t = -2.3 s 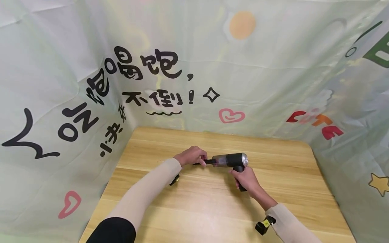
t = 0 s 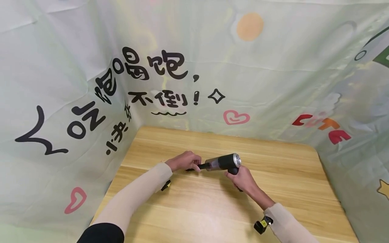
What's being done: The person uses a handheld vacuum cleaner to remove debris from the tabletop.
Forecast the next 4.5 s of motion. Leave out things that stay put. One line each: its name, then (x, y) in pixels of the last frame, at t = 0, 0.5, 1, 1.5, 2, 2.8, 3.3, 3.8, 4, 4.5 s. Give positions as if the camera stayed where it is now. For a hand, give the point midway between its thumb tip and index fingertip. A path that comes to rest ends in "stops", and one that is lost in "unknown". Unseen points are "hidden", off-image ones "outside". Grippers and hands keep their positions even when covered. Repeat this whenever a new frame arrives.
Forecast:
black handheld vacuum cleaner: (221, 163) (219, 165) (217, 165) (212, 163) (208, 161) (200, 157) (197, 156) (196, 158) (196, 158) (187, 149)
left hand: (202, 170) (200, 173) (198, 173) (194, 171) (191, 169) (185, 168) (182, 169) (181, 171) (181, 172) (176, 165)
right hand: (231, 175) (228, 179) (226, 178) (221, 177) (218, 174) (211, 169) (209, 167) (209, 170) (208, 170) (199, 157)

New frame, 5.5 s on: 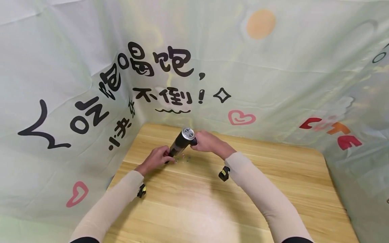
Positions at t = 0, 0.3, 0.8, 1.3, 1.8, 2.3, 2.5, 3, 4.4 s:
black handheld vacuum cleaner: (182, 141) (186, 142) (192, 141) (196, 140) (201, 140) (204, 139) (206, 139) (207, 138) (198, 134)
left hand: (174, 159) (177, 158) (182, 157) (186, 157) (191, 157) (195, 157) (197, 156) (199, 154) (190, 150)
right hand: (195, 144) (198, 144) (203, 144) (208, 144) (213, 144) (217, 143) (220, 143) (221, 141) (211, 140)

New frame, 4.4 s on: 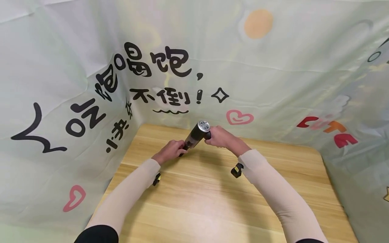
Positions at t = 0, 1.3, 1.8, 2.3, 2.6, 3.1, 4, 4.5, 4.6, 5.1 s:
black handheld vacuum cleaner: (197, 134) (183, 138) (180, 140) (179, 143) (186, 142) (203, 149) (228, 162) (231, 162) (232, 161) (234, 160)
left hand: (188, 151) (174, 152) (171, 155) (172, 160) (175, 159) (183, 161) (200, 168) (201, 168) (201, 167) (201, 161)
right hand: (209, 140) (196, 144) (192, 144) (192, 146) (197, 149) (211, 160) (235, 177) (239, 176) stops

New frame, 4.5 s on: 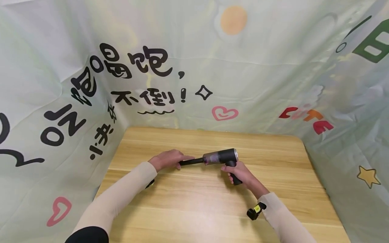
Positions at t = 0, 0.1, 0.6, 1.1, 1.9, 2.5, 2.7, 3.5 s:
black handheld vacuum cleaner: (219, 157) (219, 157) (221, 155) (223, 154) (223, 151) stops
left hand: (190, 166) (190, 165) (190, 159) (193, 160) (194, 152) (195, 148) stops
right hand: (227, 170) (228, 170) (229, 169) (230, 168) (234, 167) (233, 163) stops

